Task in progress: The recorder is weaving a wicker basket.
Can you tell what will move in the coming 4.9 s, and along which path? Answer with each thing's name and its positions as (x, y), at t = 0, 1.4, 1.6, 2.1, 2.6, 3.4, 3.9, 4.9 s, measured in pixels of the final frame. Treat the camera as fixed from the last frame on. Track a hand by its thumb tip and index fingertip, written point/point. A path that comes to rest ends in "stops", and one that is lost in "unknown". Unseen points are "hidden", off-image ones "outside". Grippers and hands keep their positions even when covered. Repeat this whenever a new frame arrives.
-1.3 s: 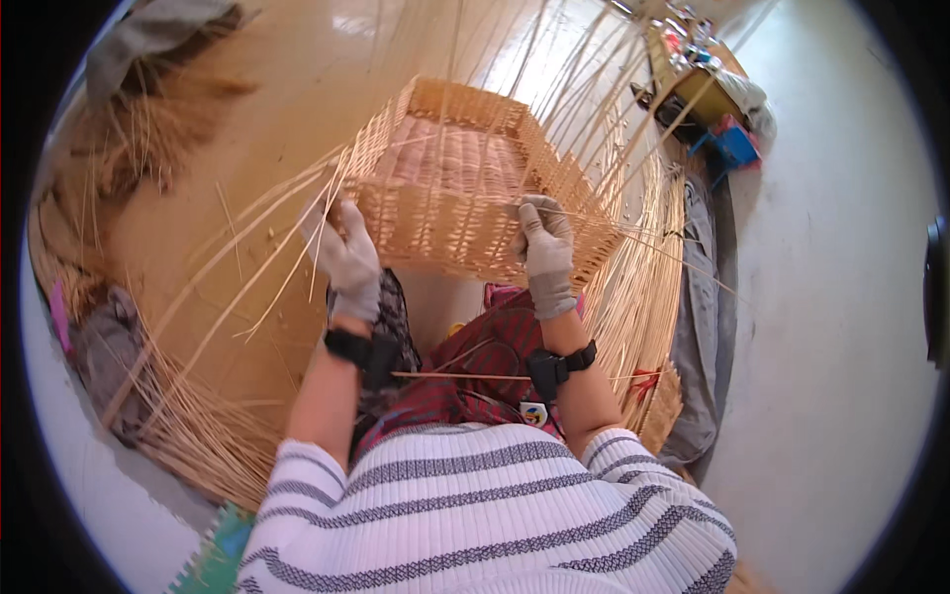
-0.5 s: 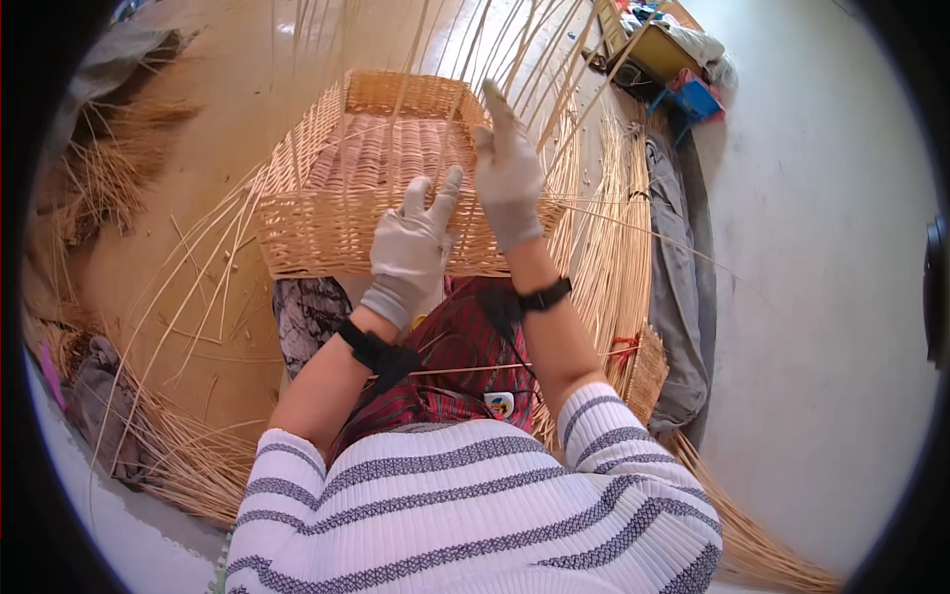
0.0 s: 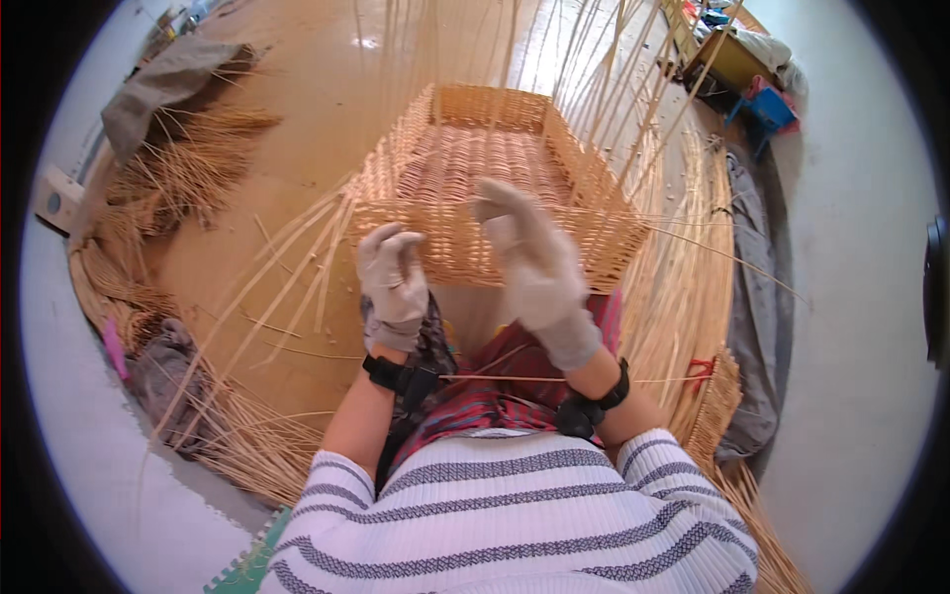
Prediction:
rectangular wicker basket: (487, 186) (495, 190) (492, 193) (484, 200) (493, 202) (472, 210) (477, 210) (463, 207)
thin wicker strand: hidden (287, 219) (281, 226) (398, 219) (428, 171) (598, 232) hidden hidden
left hand: (422, 244)/(423, 223) (348, 211)/(331, 193) (355, 213)/(332, 192) (378, 252)/(361, 237) (421, 204)/(429, 183) (546, 260)/(574, 220) (498, 262)/(499, 228) (347, 221)/(353, 199)
right hand: (515, 220)/(507, 180) (346, 125)/(363, 109) (364, 130)/(381, 93) (486, 202)/(450, 201) (458, 140)/(451, 104) (625, 225)/(629, 201) (686, 281)/(696, 262) (338, 300)/(335, 282)

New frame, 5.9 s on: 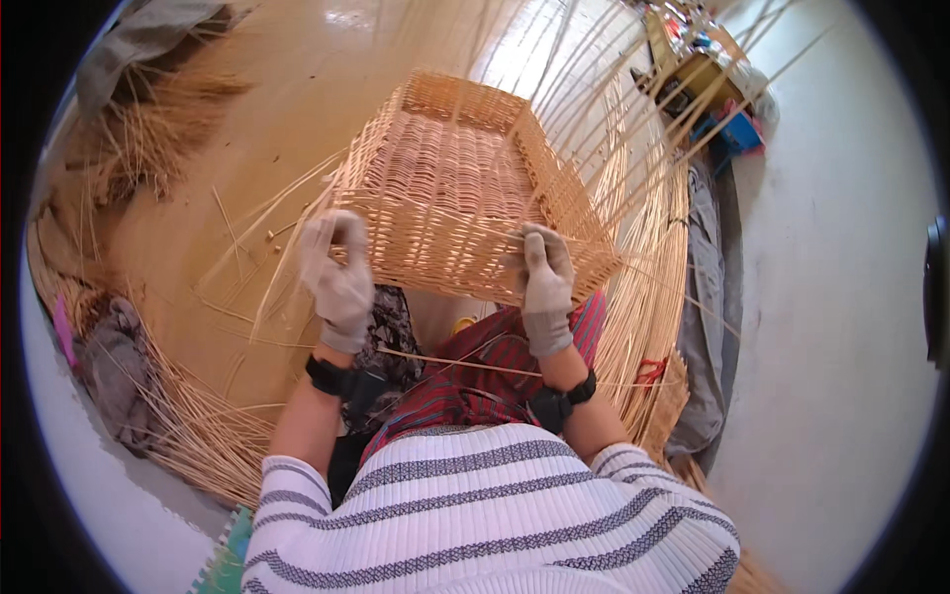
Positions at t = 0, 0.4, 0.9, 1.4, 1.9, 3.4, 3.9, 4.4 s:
thin wicker strand: (460, 221) (471, 173) (567, 209) hidden hidden hidden hidden hidden
thin wicker strand: hidden hidden hidden (327, 257) (412, 215) hidden hidden hidden
thin wicker strand: hidden hidden hidden hidden hidden (329, 292) (287, 287) (373, 218)
left hand: (362, 210)/(350, 198) (436, 196)/(432, 156) (514, 268)/(540, 226) (351, 194)/(336, 177) (369, 199)/(354, 181) (403, 228)/(387, 200) (303, 196)/(299, 187) (351, 196)/(338, 172)
right hand: (535, 243)/(526, 234) (520, 148)/(536, 119) (594, 151)/(624, 135) (332, 273)/(333, 248) (445, 235)/(453, 208) (398, 329)/(373, 309) (320, 324)/(311, 311) (406, 248)/(395, 238)

